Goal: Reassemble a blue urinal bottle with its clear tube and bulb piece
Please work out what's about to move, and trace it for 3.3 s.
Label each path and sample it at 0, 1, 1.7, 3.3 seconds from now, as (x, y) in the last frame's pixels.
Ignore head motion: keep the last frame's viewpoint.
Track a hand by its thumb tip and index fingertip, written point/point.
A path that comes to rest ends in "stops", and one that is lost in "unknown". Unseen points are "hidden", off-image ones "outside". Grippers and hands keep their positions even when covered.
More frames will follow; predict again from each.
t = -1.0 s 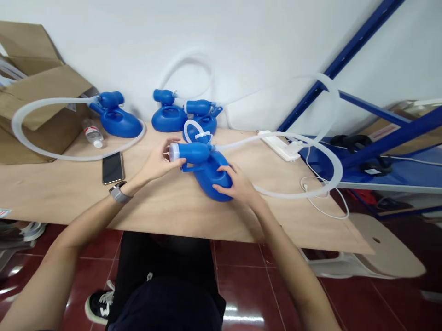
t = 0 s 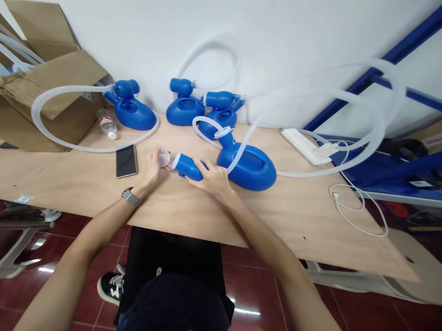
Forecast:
blue bulb piece with handle: (189, 167) (208, 162) (202, 170) (189, 163)
clear tube with lid: (378, 124) outside (427, 147) (336, 107)
white bulb ring: (176, 161) (198, 157) (185, 171) (165, 149)
left hand: (164, 147)/(172, 157) (173, 164)/(180, 160) (184, 180)/(172, 183) (182, 176)/(176, 162)
right hand: (187, 175)/(191, 158) (209, 169)/(210, 152) (207, 174)/(199, 162) (236, 145)/(227, 158)

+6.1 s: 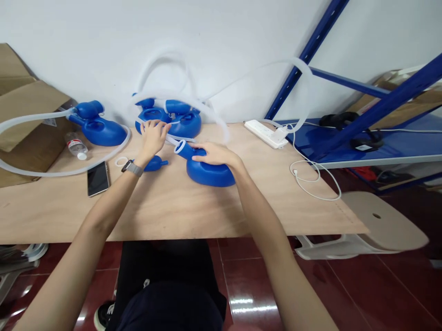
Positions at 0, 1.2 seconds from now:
clear tube with lid: (197, 104) (174, 142)
left hand: (167, 125)/(167, 129) (178, 146)/(167, 148)
right hand: (192, 157)/(186, 146) (194, 159)/(189, 154)

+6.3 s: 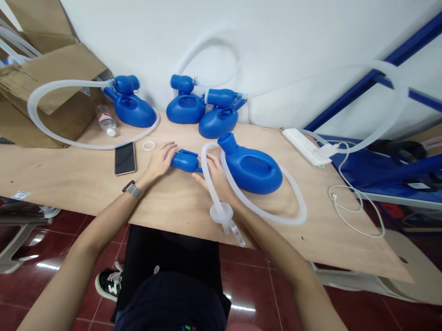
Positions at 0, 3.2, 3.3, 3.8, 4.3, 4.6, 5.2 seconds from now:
blue urinal bottle: (252, 169) (233, 177) (234, 174) (245, 165) stops
translucent bulb cap: hidden (159, 155) (159, 155) (160, 155) (172, 160) (175, 167) (176, 164)
left hand: (173, 150)/(177, 147) (218, 153)/(216, 131) (221, 152)/(216, 129) (167, 157)/(163, 147) (175, 163)/(180, 156) (176, 154)/(185, 156) (186, 161)/(187, 150)

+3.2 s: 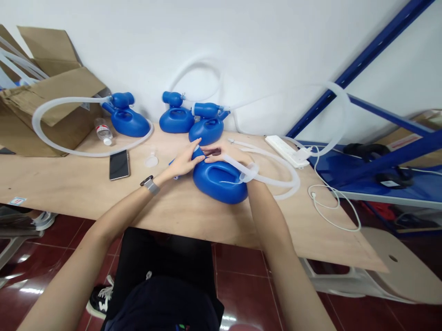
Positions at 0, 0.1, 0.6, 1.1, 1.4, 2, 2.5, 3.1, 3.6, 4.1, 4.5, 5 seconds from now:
blue urinal bottle: (220, 179) (220, 177) (229, 168) stops
blue bulb piece with handle: (175, 167) (175, 167) (178, 166) (179, 168) (178, 171) (178, 172) (178, 173) (177, 174) (177, 174) (172, 162) (160, 152) (158, 150)
clear tube with lid: (294, 187) (294, 187) (294, 187) (294, 187) (294, 187) (294, 187) (294, 187) (294, 187) (294, 187) (294, 187) (308, 188) (280, 176)
translucent bulb cap: (151, 160) (151, 160) (153, 161) (164, 165) (166, 171) (166, 169) (165, 173) (166, 176) (167, 173) (160, 161) (155, 159) (147, 156)
left hand: (204, 158)/(202, 139) (206, 157)/(202, 137) (159, 163)/(156, 154) (167, 169)/(172, 162) (168, 160)/(176, 162) (175, 166)/(177, 156) (174, 174)/(176, 164) (174, 177)/(179, 169) (173, 178)/(178, 172) (166, 162)/(165, 151) (157, 152)/(148, 143) (203, 202)/(206, 173)

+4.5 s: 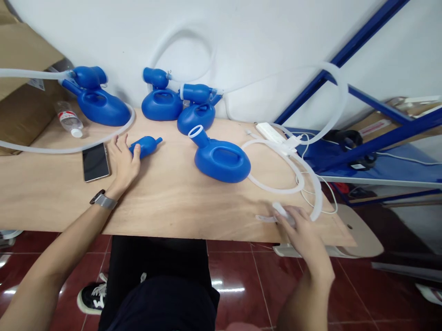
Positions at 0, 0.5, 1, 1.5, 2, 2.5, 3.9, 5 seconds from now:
blue urinal bottle: (222, 160) (222, 160) (216, 158) (214, 163) (215, 166) (215, 168) (213, 169) (212, 170)
clear tube with lid: (301, 179) (288, 176) (272, 198) (272, 202) (270, 206) (284, 211) (279, 208) (272, 211)
translucent bulb cap: (139, 155) (129, 152) (129, 152) (129, 152) (129, 152) (129, 152) (129, 152) hidden
left hand: (140, 146)/(129, 135) (199, 205)/(202, 171) (148, 124)/(154, 121) (196, 142)/(193, 118) (205, 158)/(210, 135) (200, 157)/(201, 146) (196, 145)/(193, 148) (144, 154)/(134, 139)
right hand: (276, 211)/(275, 209) (208, 198)/(219, 155) (207, 160)/(212, 140) (219, 157)/(221, 143) (225, 155)/(218, 147) (208, 145)/(205, 150) (198, 152)/(192, 150) (316, 238)/(339, 218)

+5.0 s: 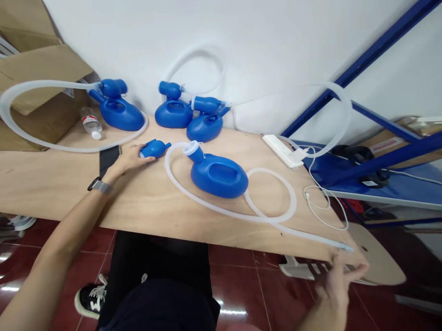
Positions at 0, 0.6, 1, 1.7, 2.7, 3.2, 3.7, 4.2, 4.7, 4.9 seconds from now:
blue bulb piece with handle: (154, 149) (147, 143) (142, 134) (156, 149) (190, 108) (199, 123) (216, 137) (194, 111) (187, 103) (188, 104)
clear tube with lid: (276, 220) (278, 221) (287, 214) (249, 146) (237, 174) (235, 175) (230, 176) (234, 172) stops
translucent bulb cap: hidden (133, 144) (122, 140) (133, 151) (154, 111) (166, 127) (180, 141) (165, 109) (154, 106) (154, 105)
left hand: (154, 157)/(146, 142) (147, 152)/(137, 136) (141, 147)/(127, 131) (145, 152)/(138, 146) (190, 121)/(180, 105) (199, 150)/(188, 114) (205, 157)/(186, 130) (200, 124)/(179, 102) (192, 114)/(168, 94) (193, 114)/(169, 94)
right hand: (322, 250)/(346, 231) (321, 225)/(337, 235) (434, 188)/(434, 186) (187, 159)/(186, 160) (248, 116)/(233, 134) (252, 119)/(236, 136) (250, 123)/(232, 136) (243, 124)/(241, 100) (238, 109)/(216, 120) (239, 111)/(222, 124)

